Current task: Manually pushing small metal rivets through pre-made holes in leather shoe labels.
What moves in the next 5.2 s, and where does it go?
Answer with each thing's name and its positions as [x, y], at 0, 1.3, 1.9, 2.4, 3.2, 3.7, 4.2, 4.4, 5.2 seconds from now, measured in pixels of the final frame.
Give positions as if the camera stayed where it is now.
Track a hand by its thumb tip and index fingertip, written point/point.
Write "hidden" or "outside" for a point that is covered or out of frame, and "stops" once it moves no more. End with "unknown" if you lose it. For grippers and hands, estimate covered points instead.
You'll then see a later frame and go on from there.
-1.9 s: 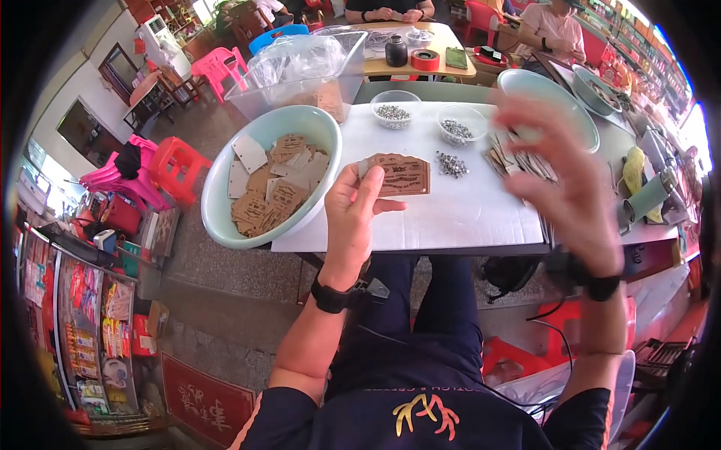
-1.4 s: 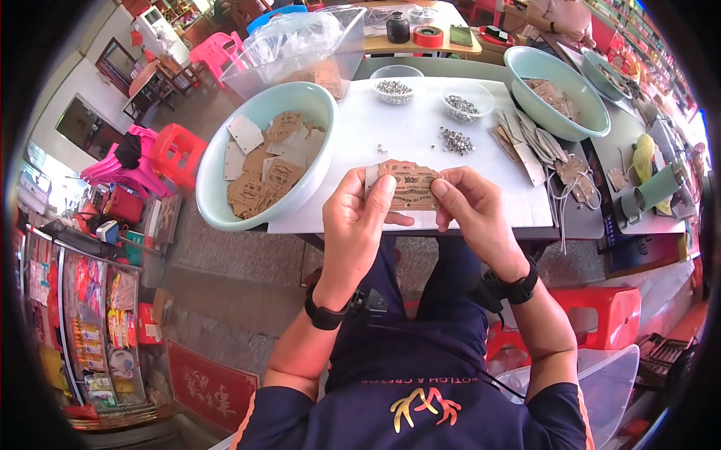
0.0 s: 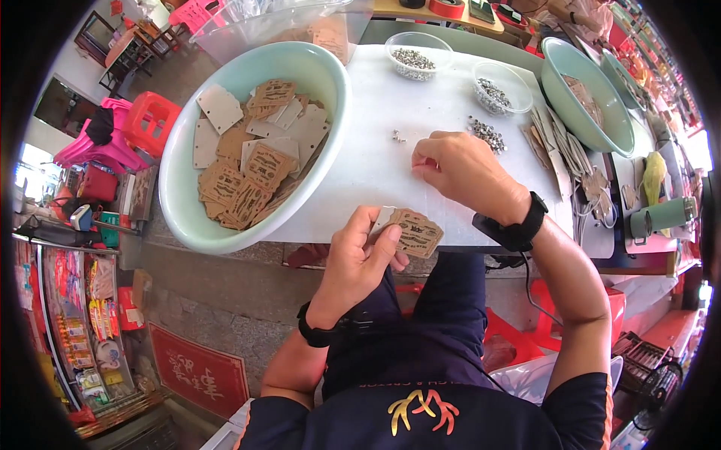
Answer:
brown printed leather label with grey backing: [410, 233] [431, 223] [454, 242] [453, 243] [445, 212] [463, 154] [460, 154] [468, 162] [467, 171]
left hand: [396, 229]/[398, 217] [419, 215]/[420, 208] [447, 233]/[444, 226] [447, 234]/[442, 228] [439, 198]/[436, 191] [460, 138]/[451, 135] [462, 133]/[455, 133] [468, 141]/[460, 138] [468, 159]/[459, 155]
right hand: [425, 169]/[428, 164] [432, 175]/[426, 177] [466, 217]/[457, 219] [470, 216]/[459, 218] [460, 191]/[447, 180] [476, 134]/[458, 132] [478, 125]/[463, 137] [481, 130]/[467, 144] [478, 141]/[473, 157]

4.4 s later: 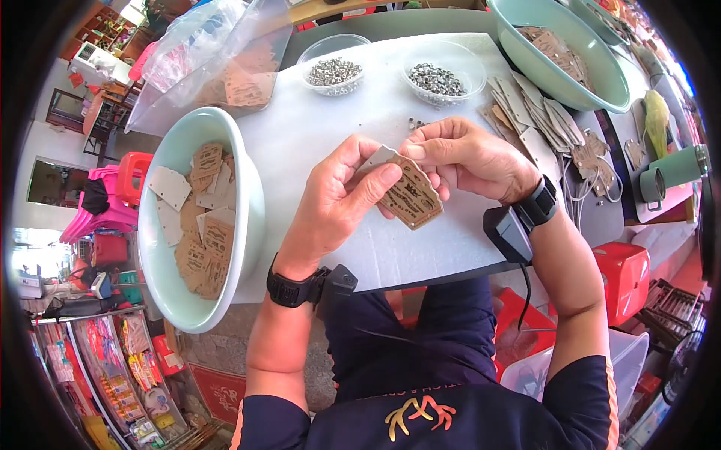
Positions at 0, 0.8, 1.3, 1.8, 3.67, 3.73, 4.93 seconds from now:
brown printed leather label with grey backing: [404, 189] [406, 200] [407, 197] [410, 192] [403, 192] [403, 191] [394, 175]
left hand: [394, 167]/[390, 161] [402, 186]/[393, 182] [395, 181]/[386, 163] [397, 190]/[388, 155] [391, 184]/[392, 172] [392, 183]/[392, 172] [386, 165]/[375, 157]
right hand: [412, 144]/[401, 163] [410, 160]/[412, 179] [413, 157]/[408, 173] [418, 145]/[407, 166] [419, 164]/[413, 166] [416, 161]/[410, 163] [408, 148]/[398, 155]

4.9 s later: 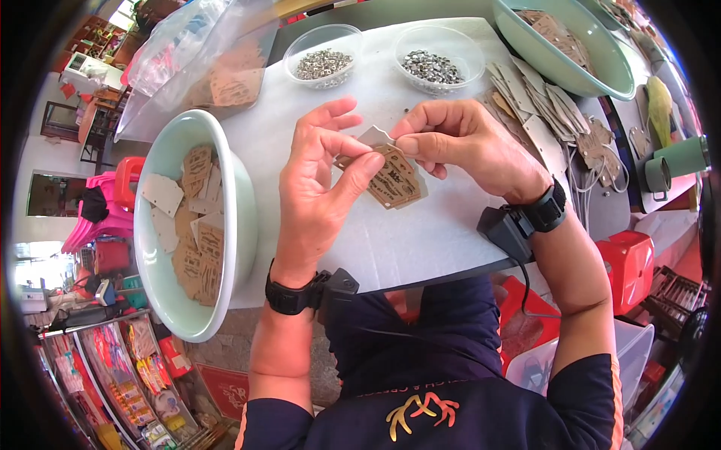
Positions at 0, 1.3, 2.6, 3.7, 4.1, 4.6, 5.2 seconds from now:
left hand: [380, 162]/[368, 153] [372, 148]/[355, 132] [348, 142]/[371, 138] [336, 132]/[359, 131] [349, 137]/[368, 132] stops
right hand: [403, 142]/[394, 150] [401, 150]/[388, 143] [400, 146]/[386, 135] [404, 137]/[402, 134] [397, 143]/[398, 137] [397, 142]/[399, 131] [398, 141]/[398, 128]

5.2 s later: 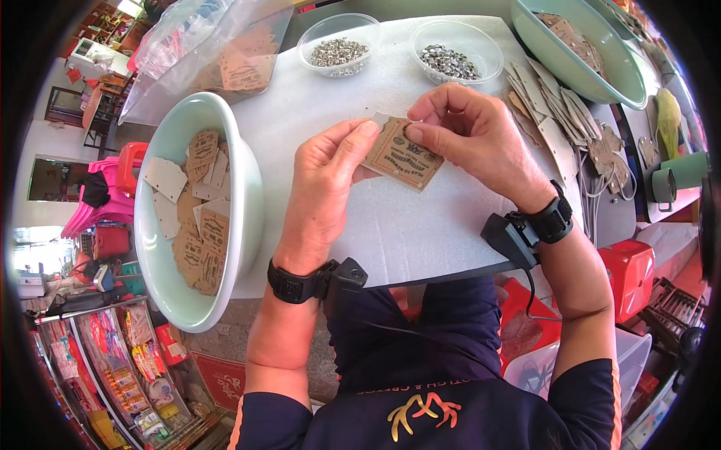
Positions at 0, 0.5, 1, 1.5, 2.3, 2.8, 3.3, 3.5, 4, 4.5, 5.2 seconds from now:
brown printed leather label with grey backing: [401, 153] [401, 153] [401, 155] [402, 156] [403, 161] [383, 142] [383, 141] [383, 139] [374, 145] [375, 145] [351, 153]
left hand: [367, 127]/[386, 125] [368, 128]/[387, 126] [391, 134]/[394, 125] [392, 135]/[394, 127] [394, 140]/[396, 134] [352, 118]/[360, 108] [349, 123]/[363, 108] [348, 120]/[366, 106] [347, 117]/[359, 108] [350, 120]/[358, 105] [318, 132]/[334, 115]
right hand: [414, 134]/[414, 121] [413, 132]/[416, 124] [412, 136]/[414, 134] [411, 136]/[415, 138] [412, 135]/[415, 136] [410, 137]/[413, 150] [414, 126]/[414, 157] [415, 124]/[408, 152] [410, 138]/[405, 169] [407, 140]/[414, 172] [453, 73]/[428, 100]

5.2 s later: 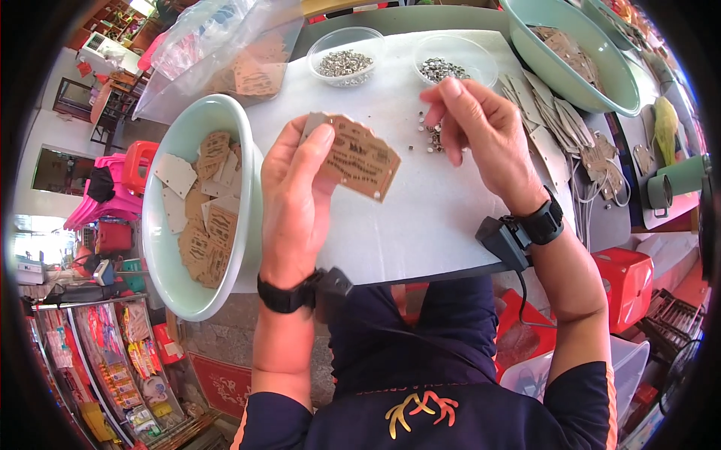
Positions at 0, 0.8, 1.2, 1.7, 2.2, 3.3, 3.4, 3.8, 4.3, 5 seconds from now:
brown printed leather label with grey backing: [354, 155] [386, 257] [386, 255] [386, 253] [381, 239] [379, 166] [379, 167] [375, 167] [374, 157] [369, 153]
left hand: [324, 135]/[339, 121] [384, 243]/[390, 231] [386, 242]/[392, 232] [388, 240]/[394, 228] [375, 227]/[381, 214] [363, 138]/[365, 126] [363, 141]/[365, 128] [362, 144]/[362, 131] [361, 140]/[360, 127] [346, 127]/[353, 116]
right hand: [448, 84]/[426, 109] [367, 157]/[370, 150] [358, 158]/[364, 150] [369, 153]/[373, 145] [365, 156]/[367, 152] [410, 151]/[402, 158] [411, 148]/[402, 159] [411, 154]/[397, 161] [403, 160]/[396, 150] [405, 147]/[395, 149]

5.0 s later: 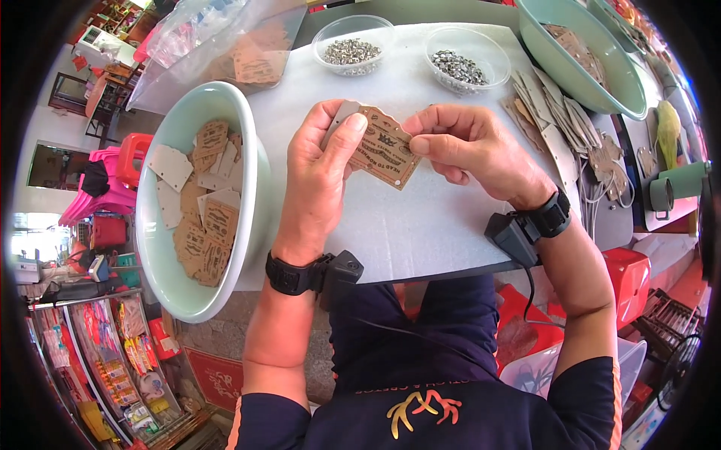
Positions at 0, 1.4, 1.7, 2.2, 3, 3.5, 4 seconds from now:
brown printed leather label with grey backing: [380, 145] [351, 258] [349, 260] [352, 258] [351, 255] [353, 233] [351, 250]
left hand: [357, 117]/[362, 106] [337, 243]/[337, 227] [335, 245]/[337, 227] [339, 243]/[340, 225] [338, 241]/[339, 223] [329, 215]/[329, 193] [333, 232]/[335, 211]
right hand: [418, 140]/[407, 142] [377, 165]/[381, 166] [353, 145]/[357, 140] [355, 132]/[358, 127] [364, 143]/[371, 135] [401, 132]/[404, 130] [372, 138]/[380, 135]

